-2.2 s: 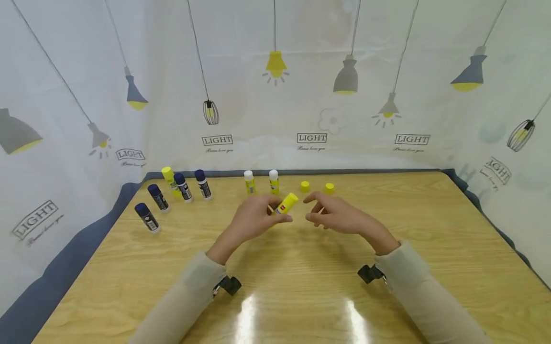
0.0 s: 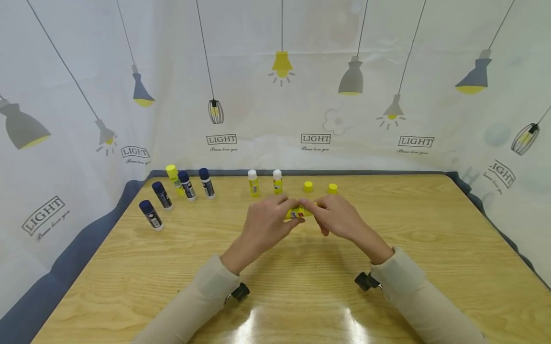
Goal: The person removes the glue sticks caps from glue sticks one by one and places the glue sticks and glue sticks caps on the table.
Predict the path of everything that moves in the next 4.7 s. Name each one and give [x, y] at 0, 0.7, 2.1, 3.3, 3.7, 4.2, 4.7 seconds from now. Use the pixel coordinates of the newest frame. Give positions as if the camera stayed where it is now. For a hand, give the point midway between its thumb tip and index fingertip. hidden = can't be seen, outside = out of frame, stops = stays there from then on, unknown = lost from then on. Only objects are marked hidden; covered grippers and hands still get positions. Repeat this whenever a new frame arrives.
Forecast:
left hand: [301, 212] [299, 213] [301, 217] stops

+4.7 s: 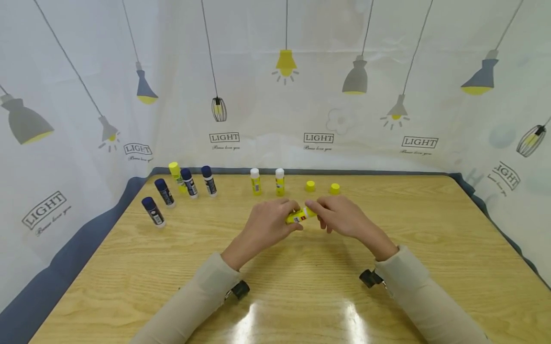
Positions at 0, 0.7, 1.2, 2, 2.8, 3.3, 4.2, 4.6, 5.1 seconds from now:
yellow glue stick: [298, 216] [297, 214] [297, 214] [270, 202] [252, 197] stops
yellow glue stick cap: [313, 211] [312, 206] [314, 203] [312, 205] [310, 210] [312, 210] [314, 197] [315, 180] [320, 187]
left hand: [300, 218] [301, 217] [299, 219] [275, 199] [258, 194] [256, 197] [159, 169] [156, 194] [163, 199]
right hand: [312, 211] [311, 208] [309, 205] [308, 207] [306, 210] [308, 210] [311, 196] [313, 180] [316, 185]

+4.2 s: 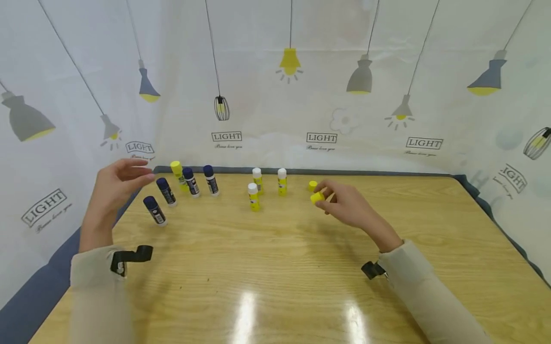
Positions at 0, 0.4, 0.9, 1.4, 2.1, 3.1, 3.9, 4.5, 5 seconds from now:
yellow glue stick cap: [317, 198] [318, 181] [322, 188] [319, 201] stops
dark blue glue stick: [157, 213] [157, 213] [158, 213] [162, 213] [164, 214] [166, 212] [185, 203] [233, 200] [281, 206]
dark blue glue stick cap: [150, 202] [150, 202] [152, 199] [156, 200] [157, 200] [162, 198] [187, 187] [237, 186] [285, 192]
left hand: [161, 168] [158, 193] [165, 198] [169, 197] [172, 200] [176, 207] [198, 196] [243, 202] [289, 208]
right hand: [314, 197] [316, 181] [319, 185] [316, 198] [318, 200] [314, 195] [310, 199] [306, 200] [301, 206]

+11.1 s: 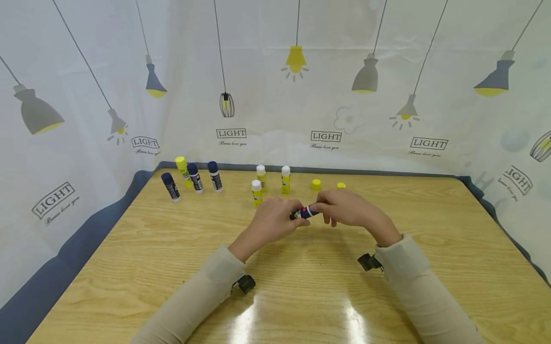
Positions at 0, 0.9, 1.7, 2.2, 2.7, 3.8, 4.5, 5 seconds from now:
dark blue glue stick: [300, 213] [300, 212] [301, 213] [302, 216] [293, 205] [288, 196] stops
dark blue glue stick cap: [314, 210] [315, 204] [315, 204] [320, 202] [321, 204] [330, 195] [329, 198] [338, 192]
left hand: [305, 217] [305, 216] [305, 217] [304, 219] [299, 208] [291, 193] [287, 206] [286, 221]
right hand: [313, 209] [312, 209] [311, 209] [315, 206] [316, 206] [325, 198] [323, 199] [333, 191]

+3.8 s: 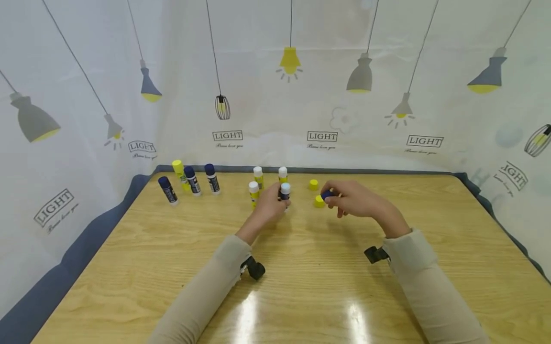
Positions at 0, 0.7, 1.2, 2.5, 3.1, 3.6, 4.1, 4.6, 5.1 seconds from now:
dark blue glue stick cap: [326, 195] [326, 197] [334, 192] [346, 200] [343, 202] stops
dark blue glue stick: [168, 190] [168, 190] [168, 190] hidden [167, 190] [168, 190] [168, 189] [180, 184] [208, 187]
left hand: [288, 193] [284, 207] [283, 222] [169, 155] [172, 182] [181, 189] [180, 189] [191, 185] [220, 188]
right hand: [321, 198] [320, 199] [330, 190] [340, 198] [338, 200] [337, 200] [337, 197] [340, 194] [334, 192]

